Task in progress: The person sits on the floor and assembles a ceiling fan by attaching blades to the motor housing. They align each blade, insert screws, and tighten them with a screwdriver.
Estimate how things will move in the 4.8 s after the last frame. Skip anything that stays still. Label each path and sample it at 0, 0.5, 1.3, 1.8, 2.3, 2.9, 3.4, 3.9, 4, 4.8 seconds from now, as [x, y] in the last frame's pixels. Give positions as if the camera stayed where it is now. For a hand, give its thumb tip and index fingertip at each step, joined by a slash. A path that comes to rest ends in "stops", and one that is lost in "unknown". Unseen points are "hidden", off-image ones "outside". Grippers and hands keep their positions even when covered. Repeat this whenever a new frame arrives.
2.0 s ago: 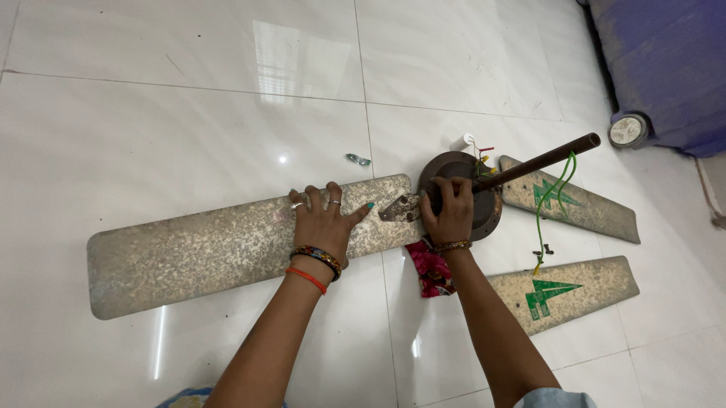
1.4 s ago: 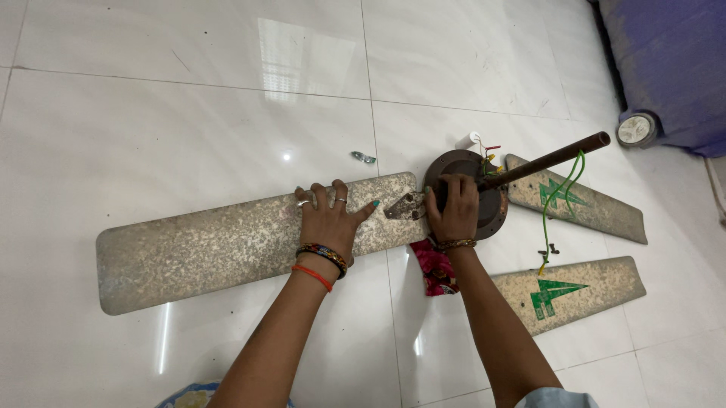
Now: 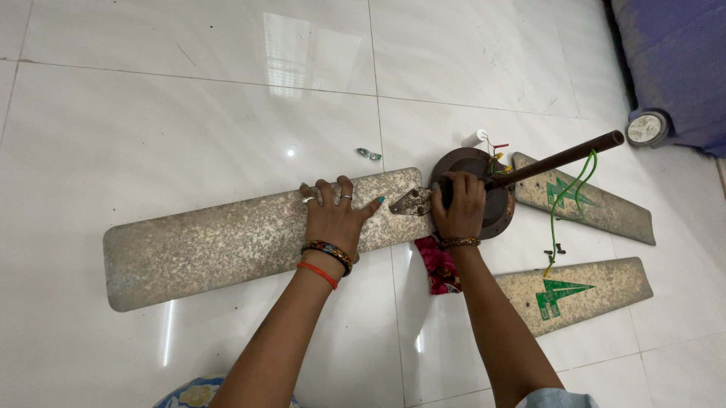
left hand: [345, 242]/[377, 200] [344, 245]/[377, 201] [345, 241]/[377, 200] [346, 238]/[377, 201] [345, 239]/[376, 201] [347, 245]/[378, 200] [350, 257]/[378, 199] stops

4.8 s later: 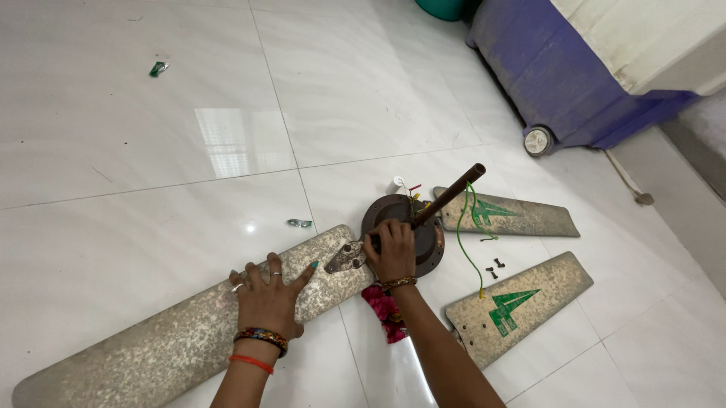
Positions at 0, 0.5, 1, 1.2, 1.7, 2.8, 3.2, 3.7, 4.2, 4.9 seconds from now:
speckled fan blade without logo: [198, 334] [197, 334] [204, 333] [205, 335] [216, 319] [226, 310] [215, 322] [208, 328] [212, 328] [204, 318]
small dark screw: [491, 271] [491, 271] [491, 271] [491, 271] [491, 271] [491, 271] [491, 271] [488, 274] [457, 277] [375, 256]
right hand: [368, 236]/[376, 233] [368, 238]/[374, 235] [368, 238]/[377, 236] [368, 241]/[374, 236] [369, 237]/[377, 235] [369, 243]/[376, 235] [366, 243]/[372, 237] [485, 274]/[490, 270] [456, 282]/[461, 276] [386, 261]/[382, 255]

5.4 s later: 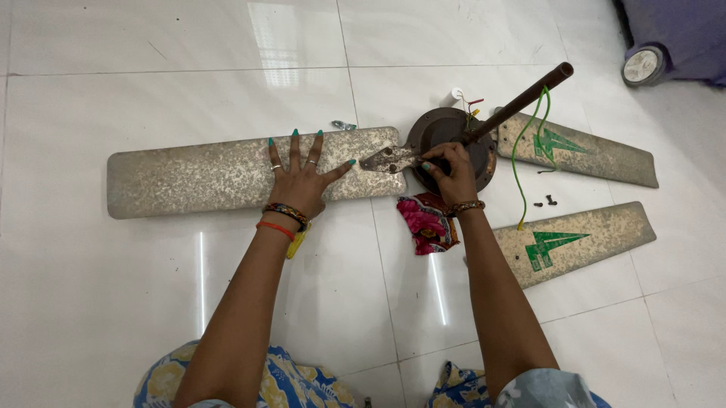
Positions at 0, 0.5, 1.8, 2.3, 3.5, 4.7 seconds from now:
speckled fan blade without logo: [256, 173] [253, 179] [251, 166] [260, 165] [263, 160] [267, 159]
left hand: [310, 194]/[351, 164] [380, 196]/[405, 173] [385, 218]/[396, 187] [396, 229]/[394, 189] [392, 232]/[386, 186] [390, 233]/[386, 188]
right hand: [426, 167]/[428, 158] [422, 168]/[424, 160] [412, 171]/[418, 164] [411, 173]/[418, 167] [417, 173]/[416, 160] [413, 167]/[423, 167]

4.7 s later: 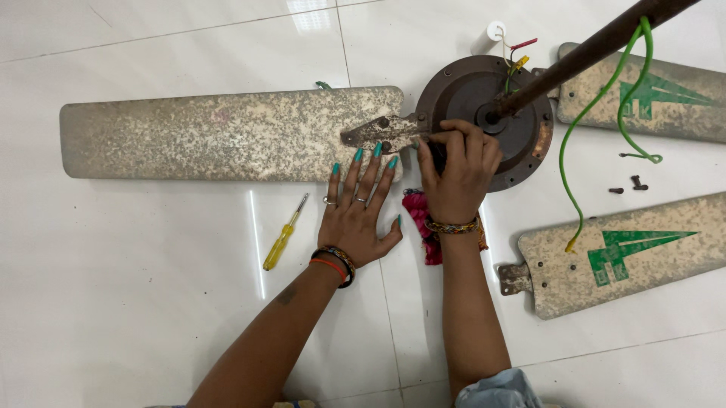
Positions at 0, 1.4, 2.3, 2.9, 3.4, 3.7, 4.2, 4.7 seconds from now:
speckled fan blade without logo: [233, 136] [222, 138] stops
right hand: [422, 139]/[436, 138] [421, 146]/[426, 137] [414, 152]/[425, 137] [414, 141]/[431, 146] [419, 144]/[426, 142] [413, 147]/[427, 138] [416, 138]/[429, 145] [417, 139]/[427, 142]

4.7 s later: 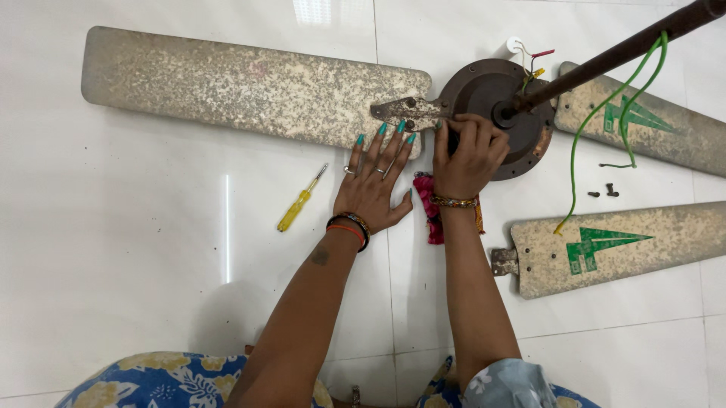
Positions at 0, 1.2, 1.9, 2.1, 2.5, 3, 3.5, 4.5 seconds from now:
yellow screwdriver: [302, 198] [302, 198] [302, 198] [302, 198] [302, 198] [302, 198] [302, 198] [302, 177]
right hand: [444, 119]/[453, 123] [445, 124]/[453, 125] [445, 129]/[448, 124] [444, 128]/[451, 124] [445, 125]/[454, 128] [444, 129]/[450, 122] [446, 130]/[450, 126] [273, 216]/[300, 211]

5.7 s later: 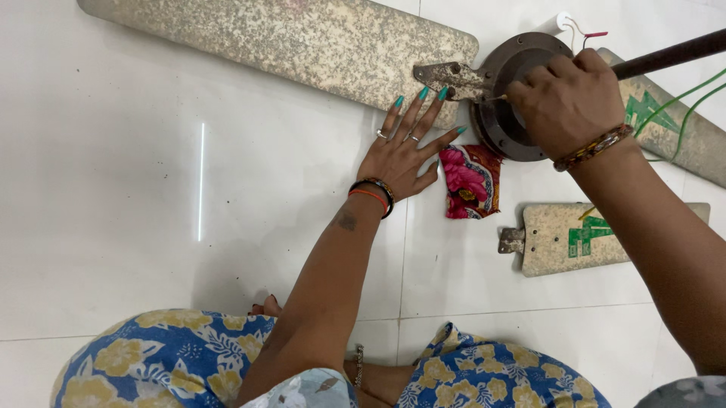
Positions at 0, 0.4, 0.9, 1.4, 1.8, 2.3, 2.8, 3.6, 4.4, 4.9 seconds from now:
yellow screwdriver: [507, 96] [513, 91] [520, 95] [532, 85] [532, 103] [527, 96] [514, 95] [503, 97] [506, 92] hidden
left hand: [438, 166]/[458, 129] [439, 167]/[453, 127] [440, 170]/[453, 129] [431, 171]/[451, 129] [428, 174]/[444, 132] [428, 177]/[445, 135] stops
right hand: [527, 98]/[527, 96] [526, 99]/[529, 97] [540, 97]/[527, 84] [522, 85]/[560, 56] [532, 103]/[549, 81] [537, 104]/[530, 92] [519, 100]/[527, 89] [511, 93]/[522, 99] [506, 96]/[500, 91] [509, 75]/[510, 80]

